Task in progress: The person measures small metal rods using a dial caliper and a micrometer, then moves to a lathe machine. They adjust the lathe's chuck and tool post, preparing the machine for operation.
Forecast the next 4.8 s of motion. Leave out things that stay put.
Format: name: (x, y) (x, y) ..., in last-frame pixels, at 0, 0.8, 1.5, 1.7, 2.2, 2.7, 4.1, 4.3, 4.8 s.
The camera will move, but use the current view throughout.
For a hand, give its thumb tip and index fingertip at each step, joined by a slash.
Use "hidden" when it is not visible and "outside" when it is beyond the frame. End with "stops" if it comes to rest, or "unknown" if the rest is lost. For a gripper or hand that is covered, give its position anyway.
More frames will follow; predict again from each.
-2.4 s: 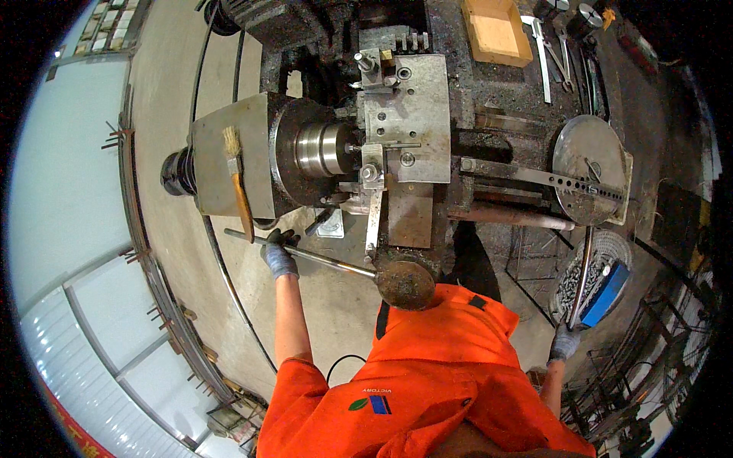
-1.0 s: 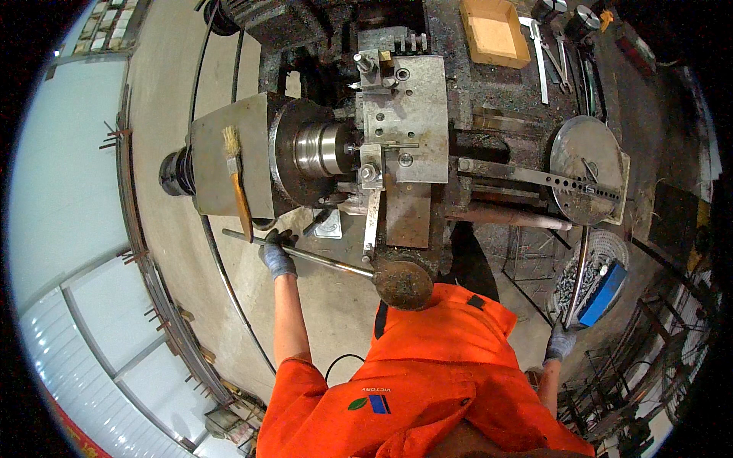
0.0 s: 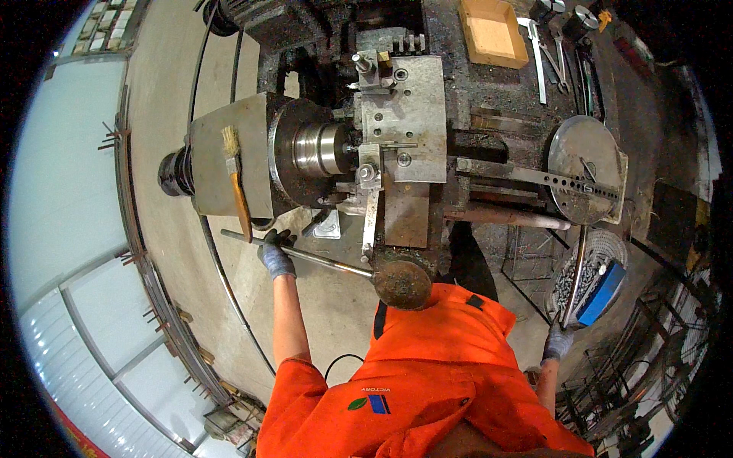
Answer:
right hand: (556, 316)/(566, 322) (557, 318)/(559, 328) (552, 319)/(558, 328) (554, 318)/(559, 328) (551, 314)/(556, 324) (551, 313)/(553, 325) (546, 317)/(544, 329) stops

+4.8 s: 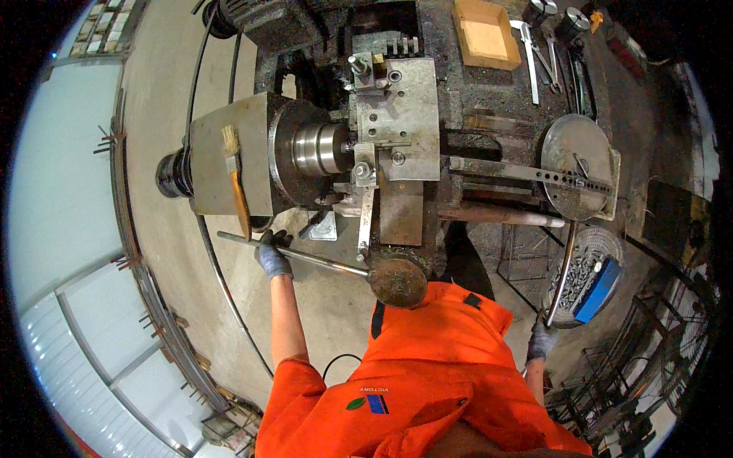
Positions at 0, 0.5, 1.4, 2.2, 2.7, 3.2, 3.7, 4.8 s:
long steel feed lever on large disc: (565, 273) (564, 272) (575, 265) (603, 239) (622, 225) (631, 213) (632, 235) hidden
straight steel lever with round hub: (308, 258) (309, 257) (306, 255) (289, 258) (300, 259) stops
long curved chuck lever: (215, 269) (215, 269) (215, 269) (215, 269) (215, 269) (215, 269) (215, 269) (247, 291)
steel tool slide with tool posts: (396, 119) (397, 117) (440, 100) (491, 55) (471, 78) (461, 95) (451, 92) (412, 109)
left hand: (266, 232)/(270, 228) (267, 231)/(270, 228) (272, 226)/(278, 223) (278, 219)/(284, 214) (298, 235)/(295, 231) (313, 230)/(313, 218) (325, 229)/(318, 224) (260, 316)/(276, 315)
right hand: (541, 319)/(538, 325) (537, 315)/(536, 322) (548, 309)/(542, 320) (582, 297)/(587, 305) (610, 271)/(622, 277) (634, 241)/(640, 244) (629, 220)/(636, 214) (329, 166)/(361, 140)

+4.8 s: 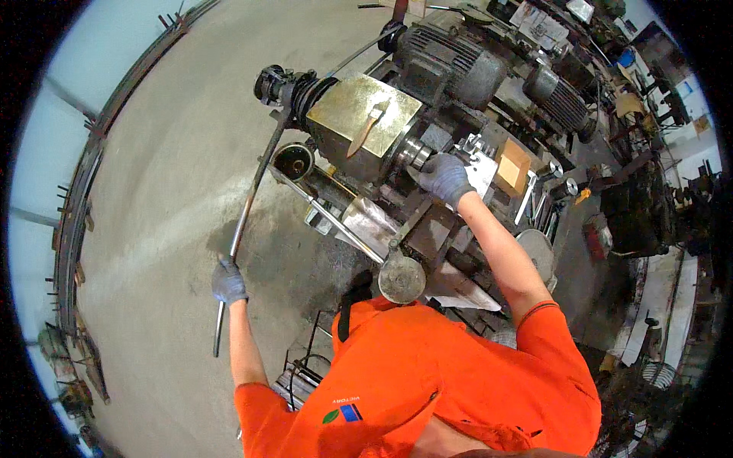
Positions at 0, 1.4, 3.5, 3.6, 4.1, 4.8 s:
long curved chuck lever: (245, 218) (342, 252) stops
small cylindrical metal workpiece: hidden (434, 248) (485, 313) (486, 315) (498, 329) (495, 302)
left hand: (222, 253)/(230, 266) (429, 259)/(439, 239) (484, 323)/(484, 315) (486, 324)/(486, 316) (499, 340)/(497, 327) (496, 309)/(495, 304)
right hand: (408, 173)/(428, 175) (420, 287)/(434, 262) (477, 349)/(494, 343) (479, 352)/(493, 345) (453, 364)/(456, 365) (526, 277)/(534, 266)

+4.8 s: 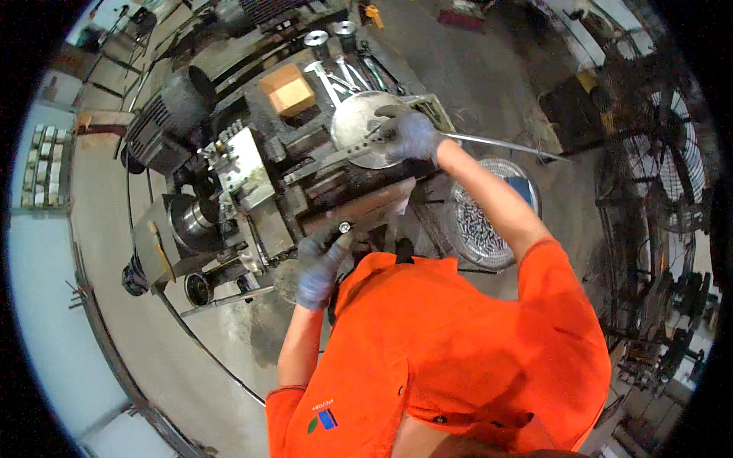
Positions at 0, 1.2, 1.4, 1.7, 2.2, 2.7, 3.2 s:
small cylindrical metal workpiece: (345, 227) (319, 221) (327, 226) (328, 234) (326, 244) (317, 251) (318, 244)
thin metal hand tool: hidden (328, 196) (318, 224) (316, 235) (310, 248) (303, 253) (320, 239)
left hand: (349, 234)/(352, 224) (325, 230)/(326, 210) (336, 234)/(336, 213) (339, 244)/(331, 216) (338, 253)/(330, 228) (324, 258)/(330, 239) (314, 251)/(331, 239)
right hand: (379, 148)/(381, 126) (373, 201)/(353, 193) (377, 241)/(346, 225) (373, 252)/(346, 233) (366, 274)/(343, 247) (364, 279)/(339, 255) (356, 271)/(339, 243)

